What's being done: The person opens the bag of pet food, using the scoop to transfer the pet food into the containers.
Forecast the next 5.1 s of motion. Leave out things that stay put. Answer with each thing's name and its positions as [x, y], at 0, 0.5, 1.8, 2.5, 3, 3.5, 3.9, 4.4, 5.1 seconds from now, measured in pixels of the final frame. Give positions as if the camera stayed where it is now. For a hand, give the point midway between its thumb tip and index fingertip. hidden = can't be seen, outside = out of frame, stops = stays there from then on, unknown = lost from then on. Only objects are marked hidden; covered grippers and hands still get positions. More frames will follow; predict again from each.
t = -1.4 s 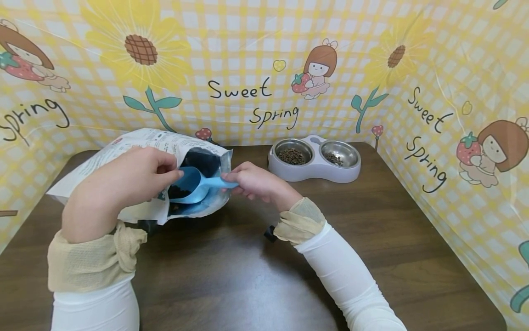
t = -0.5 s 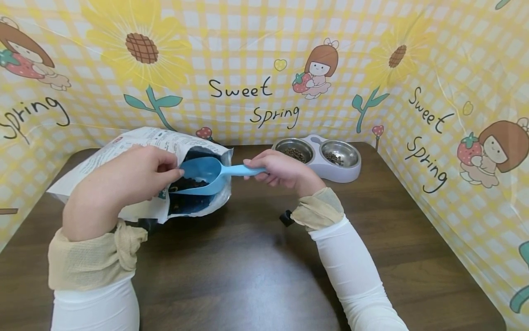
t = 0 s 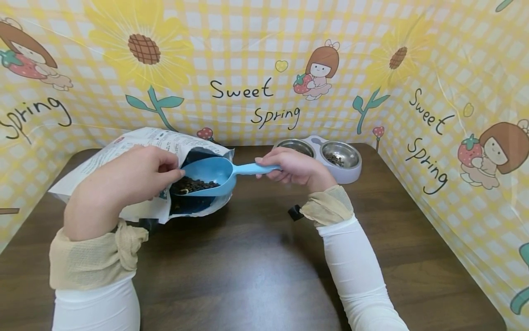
blue plastic scoop: [217, 176] [230, 173] [278, 153] [321, 135] [343, 134] [348, 140] [355, 148] [356, 150] [352, 151]
right hand: [250, 168] [263, 166] [311, 153] [347, 146] [360, 149] [363, 155] [368, 159] [369, 161] [362, 163]

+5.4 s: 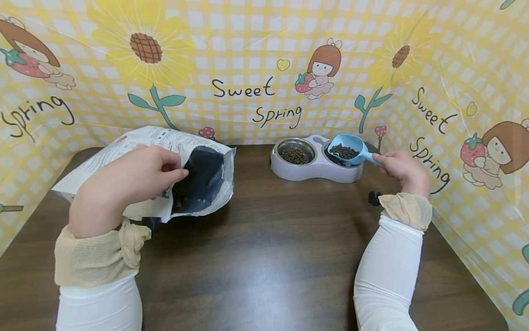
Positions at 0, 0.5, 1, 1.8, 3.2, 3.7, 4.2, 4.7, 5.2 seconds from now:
blue plastic scoop: [353, 150] [353, 150] [353, 150] [352, 150] [356, 145] [359, 138] [324, 134] [273, 149] [261, 155]
right hand: [365, 163] [365, 163] [365, 163] [363, 156] [367, 153] [368, 150] [342, 143] [291, 152] [272, 162]

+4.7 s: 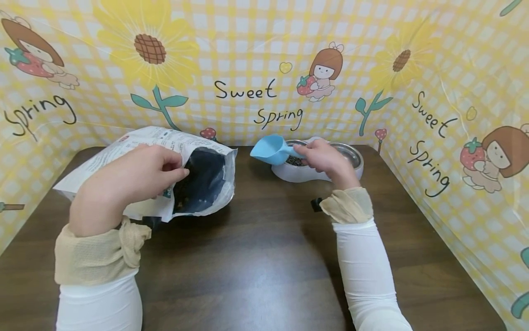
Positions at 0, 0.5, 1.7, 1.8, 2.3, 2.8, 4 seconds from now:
blue plastic scoop: [274, 151] [262, 156] [262, 158] [262, 158] [255, 155] stops
teal and white pet food bag: [156, 173] [156, 173] [157, 172] [157, 172] [155, 173] [154, 174] [174, 168]
left hand: [174, 179] [173, 179] [174, 178] [174, 178] [174, 178] [171, 177] [164, 150]
right hand: [292, 154] [272, 163] [258, 185] [259, 184] [253, 163] [224, 186] [226, 157]

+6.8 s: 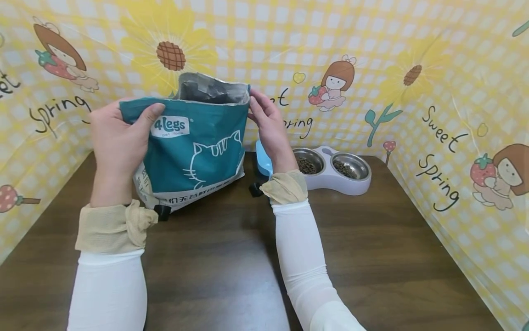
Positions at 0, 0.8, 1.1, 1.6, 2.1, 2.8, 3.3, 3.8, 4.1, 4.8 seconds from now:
left hand: [153, 103] [140, 93] [139, 92] [141, 93] [137, 93] [147, 97] [153, 96] [159, 99] [159, 100] [163, 102]
right hand: [241, 95] [254, 97] [256, 96] [254, 97] [251, 98] [250, 99] [245, 103] [242, 103] [238, 103] [233, 106]

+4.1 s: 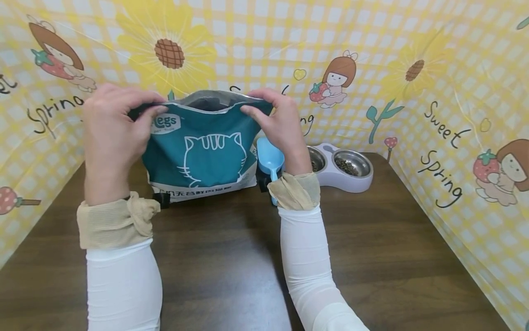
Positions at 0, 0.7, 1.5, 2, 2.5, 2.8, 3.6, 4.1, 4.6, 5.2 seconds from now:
left hand: [158, 99] [162, 102] [169, 104] [181, 108] [194, 109] [198, 109] [206, 101] [207, 102] [209, 101] [203, 102]
right hand: [238, 101] [233, 105] [226, 106] [225, 106] [220, 108] [216, 109] [215, 106] [219, 107] stops

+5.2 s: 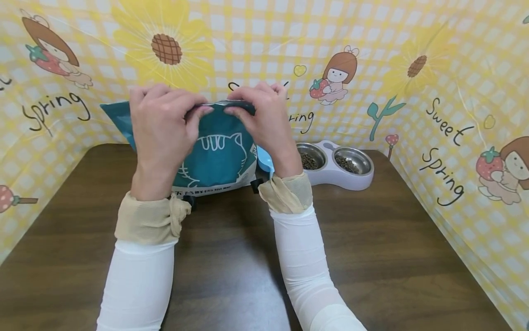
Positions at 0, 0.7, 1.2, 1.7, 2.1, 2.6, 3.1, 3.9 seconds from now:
teal and white pet food bag: [201, 147] [199, 146] [197, 144] [196, 138] [181, 134] [191, 131] stops
left hand: [201, 99] [164, 89] [138, 91] [135, 81] [107, 81] [128, 76] [120, 77] [115, 78]
right hand: [218, 106] [233, 100] [244, 94] [244, 88] [226, 87] [242, 83] stops

